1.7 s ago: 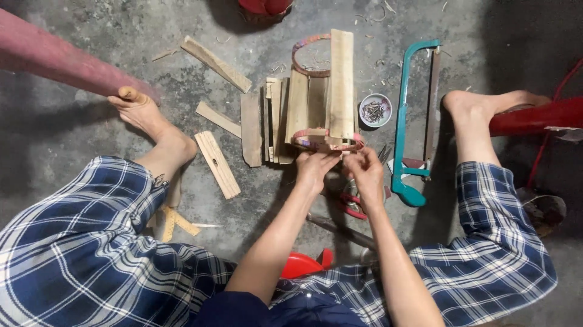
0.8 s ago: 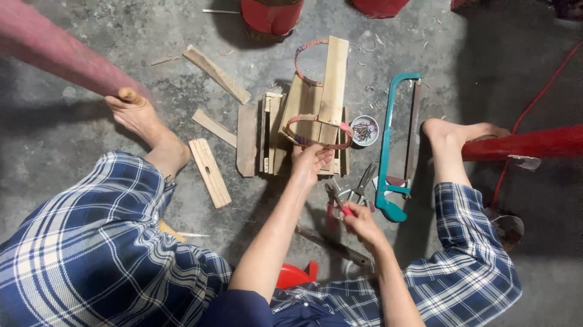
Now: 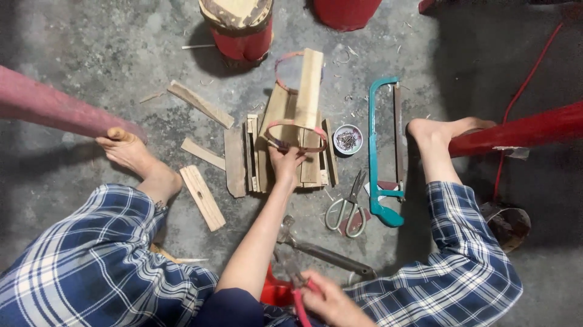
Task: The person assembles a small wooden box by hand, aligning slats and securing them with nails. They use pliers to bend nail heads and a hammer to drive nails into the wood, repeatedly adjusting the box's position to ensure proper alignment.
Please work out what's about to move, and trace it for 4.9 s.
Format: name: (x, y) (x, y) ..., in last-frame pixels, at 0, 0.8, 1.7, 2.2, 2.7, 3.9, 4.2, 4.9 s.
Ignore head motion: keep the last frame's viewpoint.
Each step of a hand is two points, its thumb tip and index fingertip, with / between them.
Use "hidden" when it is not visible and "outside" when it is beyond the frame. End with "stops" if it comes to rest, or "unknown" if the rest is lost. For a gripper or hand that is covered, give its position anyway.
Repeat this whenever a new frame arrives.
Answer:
wooden slat frame with two wrapped hoops: (295, 111) (292, 96) (318, 95) (317, 101) (327, 104) (317, 113) (319, 127) (314, 130)
red-handled pliers: (298, 286) (318, 282) (367, 177) (357, 184) (352, 188) (331, 191) (323, 195) (322, 197)
left hand: (295, 149)/(284, 138) (301, 131)/(301, 128) (321, 151)/(297, 132) (322, 161)/(290, 142) (322, 160)/(290, 141) (305, 160)/(287, 144) (302, 164)/(293, 152) (302, 164)/(291, 155)
right hand: (304, 296)/(296, 286) (403, 170)/(432, 168) (366, 204)/(376, 163) (359, 203)/(372, 166) (355, 205)/(367, 175) (328, 208)/(337, 194) (318, 210)/(328, 200) (319, 211)/(330, 200)

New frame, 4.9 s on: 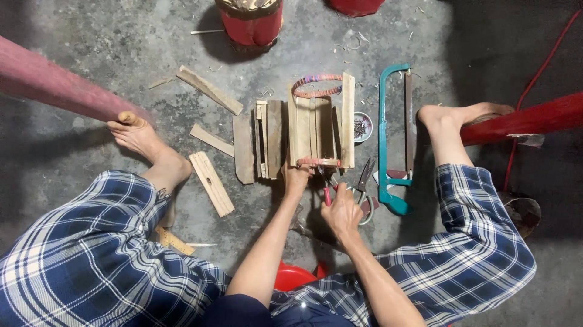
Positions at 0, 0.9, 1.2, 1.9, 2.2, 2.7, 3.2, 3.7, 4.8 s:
red-handled pliers: (328, 189) (331, 189) (330, 188) (329, 188) (326, 187) (325, 188) (325, 187) (351, 214) (348, 145)
left hand: (308, 157)/(297, 148) (306, 165)/(298, 152) (303, 160)/(291, 146) (304, 166)/(297, 152) (304, 161)/(295, 150) (303, 155)/(288, 141) (302, 156)/(286, 140) (298, 161)/(287, 151) (298, 155)/(296, 154)
right hand: (325, 204)/(336, 193) (329, 203)/(341, 190) (329, 200)/(339, 182) (327, 197)/(336, 190) (316, 204)/(323, 198) (318, 202)/(326, 193) (324, 195)/(333, 186) (340, 227)/(344, 215) (336, 153)/(333, 141)

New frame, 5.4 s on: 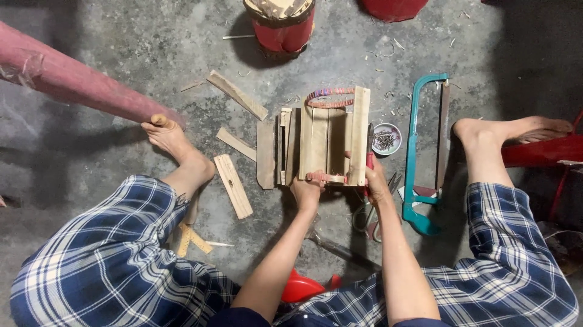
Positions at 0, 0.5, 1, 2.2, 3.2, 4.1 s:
wooden slat frame with two wrapped hoops: (333, 138) (329, 136) (321, 139) (334, 142) (328, 137) (328, 137)
red-handled pliers: (370, 158) (369, 158) (360, 157) (400, 188) (352, 226) (349, 230)
left hand: (319, 174)/(314, 175) (321, 171)/(319, 176) (310, 176)/(310, 178) (321, 178)/(319, 179) (337, 196)/(338, 194) (329, 205)/(333, 200)
right hand: (352, 167)/(354, 152) (356, 169)/(357, 159) (350, 168)/(351, 158) (387, 195)/(386, 185) (342, 242)/(342, 231) (350, 242)/(351, 233)

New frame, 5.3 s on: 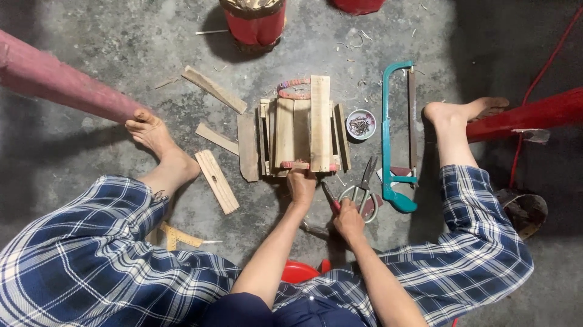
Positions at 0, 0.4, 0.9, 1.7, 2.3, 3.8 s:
red-handled pliers: (334, 203) (335, 202) (335, 201) (330, 211) (333, 196) (329, 187)
left hand: (316, 166)/(316, 168) (316, 169)/(316, 172) (315, 169)/(316, 170) (314, 171)/(313, 179) stops
right hand: (341, 218)/(344, 208) (342, 218)/(345, 207) (343, 217)/(345, 207) (331, 227)/(316, 202) (328, 213)/(336, 193) (326, 200)/(335, 182)

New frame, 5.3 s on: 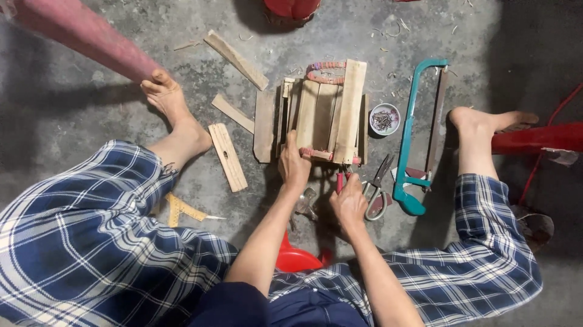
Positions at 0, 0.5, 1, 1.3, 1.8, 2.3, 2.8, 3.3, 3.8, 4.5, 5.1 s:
wooden slat frame with two wrapped hoops: (332, 114) (335, 112) (337, 112) (337, 110) (339, 109) (339, 106) (337, 110) (337, 113) (334, 113) (347, 110) (342, 115)
red-handled pliers: (343, 180) (353, 179) (345, 178) (344, 176) (355, 173) (348, 176) (344, 179) (342, 197) (343, 205) stops
left hand: (309, 150)/(295, 138) (310, 147)/(299, 136) (313, 145)/(301, 135) (311, 145)/(301, 135) (312, 146)/(302, 135) (311, 149)/(302, 138) (311, 149)/(302, 137) (311, 147)/(302, 134) (311, 148)/(301, 136) (325, 155)/(305, 127) (322, 156)/(317, 144)
right hand: (336, 192)/(349, 182) (341, 191)/(358, 176) (339, 187)/(354, 176) (339, 186)/(351, 175) (341, 182)/(357, 175) (339, 186)/(353, 180) (336, 184)/(349, 181) (339, 210)/(353, 202) (360, 135)/(360, 132) (356, 124)/(356, 123) (361, 108)/(365, 104)

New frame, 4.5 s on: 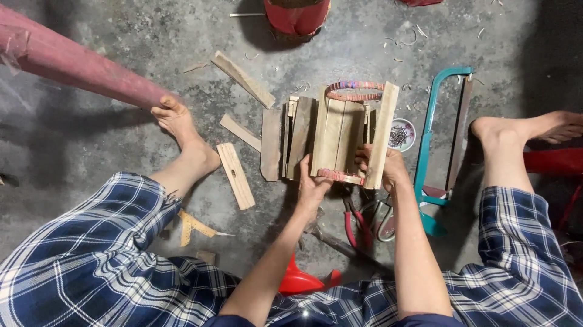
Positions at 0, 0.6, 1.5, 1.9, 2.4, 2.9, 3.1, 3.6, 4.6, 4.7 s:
wooden slat frame with two wrapped hoops: (353, 134) (349, 137) (369, 148) (408, 155) (389, 186) (358, 202) (356, 225) (357, 219) (356, 140) (356, 139)
left hand: (330, 182)/(309, 153) (329, 180)/(324, 168) (335, 175)/(330, 174) (353, 185)/(352, 181) (319, 192)/(332, 187) (280, 181)/(287, 166) (295, 194)/(297, 166) (308, 173)/(312, 146) (333, 192)/(329, 182) (329, 188)/(325, 179)
right hand: (363, 149)/(364, 147) (370, 130)/(374, 125) (387, 96)/(394, 99) (486, 118)/(478, 124) (470, 208)/(480, 203) (427, 226)/(426, 221) (405, 236)/(411, 231) (372, 239)/(378, 252) (348, 179)/(353, 184) (348, 179)/(352, 183)

